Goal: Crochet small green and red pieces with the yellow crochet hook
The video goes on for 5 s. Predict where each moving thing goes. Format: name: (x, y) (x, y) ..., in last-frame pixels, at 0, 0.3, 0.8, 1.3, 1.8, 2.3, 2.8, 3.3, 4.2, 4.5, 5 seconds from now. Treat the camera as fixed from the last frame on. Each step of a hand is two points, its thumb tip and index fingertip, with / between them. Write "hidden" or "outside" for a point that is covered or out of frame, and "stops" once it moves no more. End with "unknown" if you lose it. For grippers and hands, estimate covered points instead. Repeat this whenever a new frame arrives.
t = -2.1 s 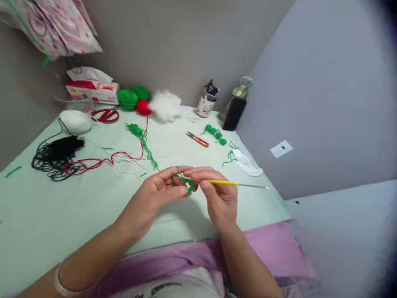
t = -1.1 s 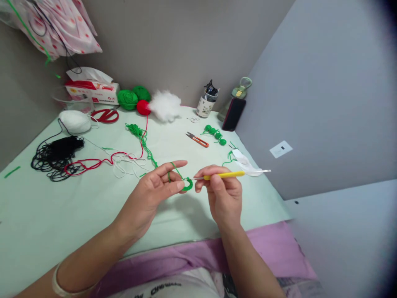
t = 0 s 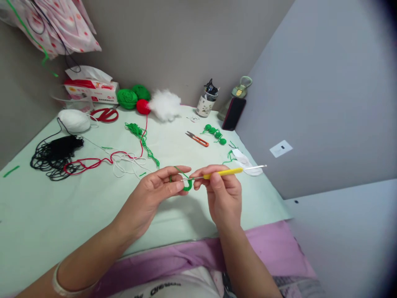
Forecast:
yellow crochet hook: (223, 173) (194, 216) (211, 206) (227, 172) (221, 180) (219, 175) (198, 216) (198, 213) (219, 182) (246, 168) (261, 164)
small green crochet ring: (188, 185) (187, 182) (186, 177) (181, 185) (186, 185) (186, 184) (186, 183) (188, 179) (190, 188) (230, 180) (242, 171)
left hand: (187, 179)/(192, 170) (186, 177)/(188, 161) (189, 181)/(185, 159) (182, 179)/(189, 176) (188, 183)/(188, 165) (186, 181)/(188, 163) (184, 177)/(187, 162) (188, 177)/(187, 160) (190, 186)/(195, 172) (162, 168)/(165, 164) (87, 103)/(89, 111)
right hand: (212, 173)/(201, 174) (189, 194)/(176, 193) (192, 187)/(184, 180) (217, 171)/(208, 173) (204, 178)/(195, 176) (206, 173)/(200, 170) (190, 192)/(175, 189) (190, 188)/(178, 182) (202, 178)/(196, 177) (240, 165)/(232, 168) (258, 162)/(247, 164)

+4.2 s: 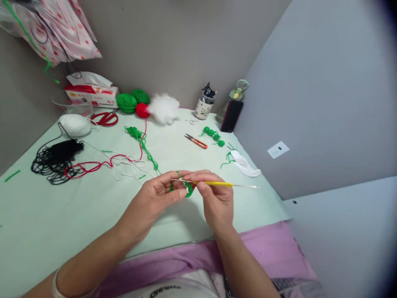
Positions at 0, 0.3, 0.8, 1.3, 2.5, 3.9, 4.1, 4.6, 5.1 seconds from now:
yellow crochet hook: (216, 184) (242, 169) (257, 166) (253, 160) (223, 172) (228, 173) (221, 183) (197, 218) (207, 212)
small green crochet ring: (188, 190) (227, 181) (238, 173) (238, 167) (188, 184) (179, 180) (193, 187) (187, 184) (190, 179)
tangled green yarn bundle: (135, 134) (135, 134) (134, 132) (128, 128) stops
left hand: (188, 188)/(193, 174) (161, 171)/(164, 166) (88, 108)/(90, 116) (114, 137)/(112, 120) (188, 176)/(192, 163) (183, 174)/(188, 165) (193, 183)/(196, 170) (187, 177)/(189, 163) (192, 181)/(192, 162)
right hand: (200, 180)/(193, 180) (236, 167)/(229, 170) (254, 163)/(243, 166) (249, 156)/(243, 157) (212, 171)/(204, 173) (217, 171)/(208, 173) (202, 179)/(196, 179) (189, 196)/(176, 193) (194, 189)/(183, 181)

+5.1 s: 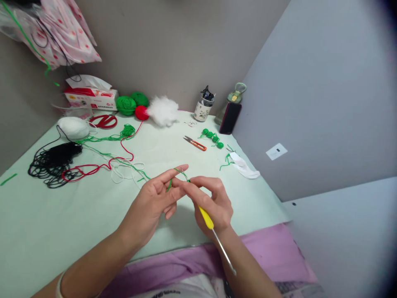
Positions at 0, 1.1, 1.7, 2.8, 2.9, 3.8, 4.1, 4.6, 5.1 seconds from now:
yellow crochet hook: (205, 215) (226, 196) (230, 175) (222, 195) (202, 219) (224, 178) (203, 221) (210, 215) (224, 185)
small green crochet ring: (189, 182) (184, 185) (181, 184) (187, 187) (189, 184) (185, 191) (188, 187) (188, 189) (188, 191)
left hand: (190, 184)/(190, 165) (185, 181)/(189, 169) (182, 181)/(188, 173) (191, 184)/(190, 164) (191, 184)/(192, 167) (187, 183)/(189, 171) (187, 183)/(190, 169) (191, 185)/(193, 169) (190, 188)/(192, 173)
right hand: (192, 192)/(181, 185) (204, 187)/(195, 182) (218, 173)/(210, 174) (198, 187)/(189, 183) (191, 193)/(180, 188) (213, 179)/(202, 182) (191, 198)/(180, 193) (195, 194)/(182, 190) (204, 183)/(197, 182)

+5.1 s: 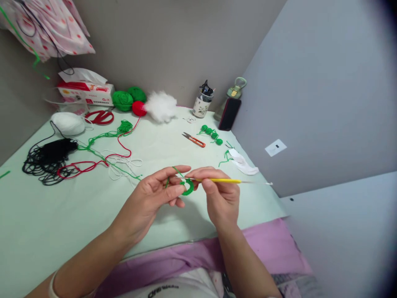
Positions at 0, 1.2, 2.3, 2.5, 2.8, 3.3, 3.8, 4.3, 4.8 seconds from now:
yellow crochet hook: (223, 180) (231, 175) (225, 174) (200, 218) (230, 176) (222, 182) (219, 183) (222, 180) (229, 181)
small green crochet ring: (187, 187) (180, 181) (186, 185) (188, 181) (178, 183) (183, 186) (183, 189) (189, 189) (186, 192)
left hand: (189, 184)/(191, 169) (181, 178)/(188, 168) (186, 181)/(186, 164) (189, 182)/(188, 162) (180, 180)/(186, 168) (186, 184)/(189, 173) (184, 182)/(185, 166) (189, 186)/(182, 158) (187, 188)/(184, 164)
right hand: (204, 179)/(196, 177) (218, 171)/(209, 172) (213, 175)/(201, 176) (188, 192)/(177, 186) (217, 173)/(207, 174) (205, 180)/(198, 179) (200, 184)/(193, 180) (205, 181)/(200, 180) (213, 182)/(204, 184)

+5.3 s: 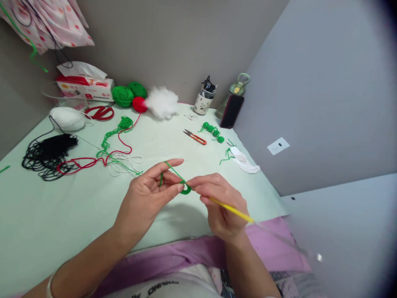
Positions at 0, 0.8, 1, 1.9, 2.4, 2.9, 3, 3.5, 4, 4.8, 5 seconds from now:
yellow crochet hook: (230, 209) (198, 236) (227, 195) (224, 207) (222, 186) (227, 176) (226, 174) (218, 185) (226, 187) (216, 177) (217, 178)
small green crochet ring: (185, 188) (180, 180) (182, 182) (184, 185) (186, 188) (182, 191) (182, 194) (183, 185) (175, 181) (182, 181) (179, 182)
left hand: (187, 182)/(184, 161) (183, 174)/(180, 158) (183, 178)/(180, 159) (185, 179)/(186, 160) (191, 184)/(189, 164) (191, 188)/(192, 163) (189, 192)/(195, 166) (191, 185)/(188, 160) (183, 178)/(186, 162) (188, 176)/(189, 160) (184, 175)/(185, 156)
right hand: (201, 197)/(191, 194) (185, 199)/(174, 206) (204, 186)/(195, 186) (197, 191)/(189, 186) (201, 183)/(194, 183) (213, 176)/(206, 178) (215, 173)/(209, 177) (201, 180)/(194, 176) (206, 181)/(198, 177) (200, 174)/(192, 172) (201, 173)/(195, 172)

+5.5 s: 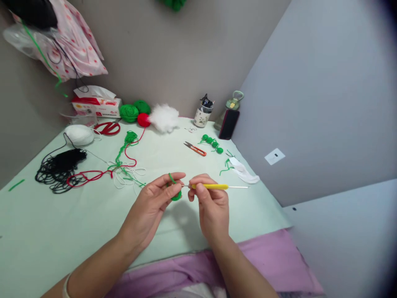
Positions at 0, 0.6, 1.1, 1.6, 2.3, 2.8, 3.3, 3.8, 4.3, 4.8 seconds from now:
yellow crochet hook: (211, 186) (169, 197) (164, 193) (163, 194) (183, 152) (173, 169) (175, 163) (168, 169) (174, 184) (174, 184)
small green crochet ring: (176, 194) (162, 180) (156, 177) (156, 178) (154, 175) (156, 174) (158, 175) (154, 181) (152, 172) (147, 167)
orange thread snips: (196, 149) (193, 148) (178, 157) (174, 160) (175, 161) (179, 161) (179, 161) (179, 161) (177, 160) (172, 162)
left hand: (183, 182)/(184, 175) (172, 170)/(173, 158) (161, 169)/(163, 157) (163, 170)/(164, 160) (162, 169)/(158, 159) (165, 176)/(165, 177) (164, 175)/(164, 180) (164, 183)/(164, 185) (158, 167)/(157, 164) (150, 163)/(149, 159)
right hand: (197, 185)/(190, 184) (193, 151)/(192, 151) (176, 159)/(177, 158) (172, 161)/(173, 162) (181, 151)/(178, 152) (161, 173)/(170, 179) (165, 165)/(170, 173) (159, 170)/(167, 182) (181, 164)/(176, 158) (172, 163)/(169, 165)

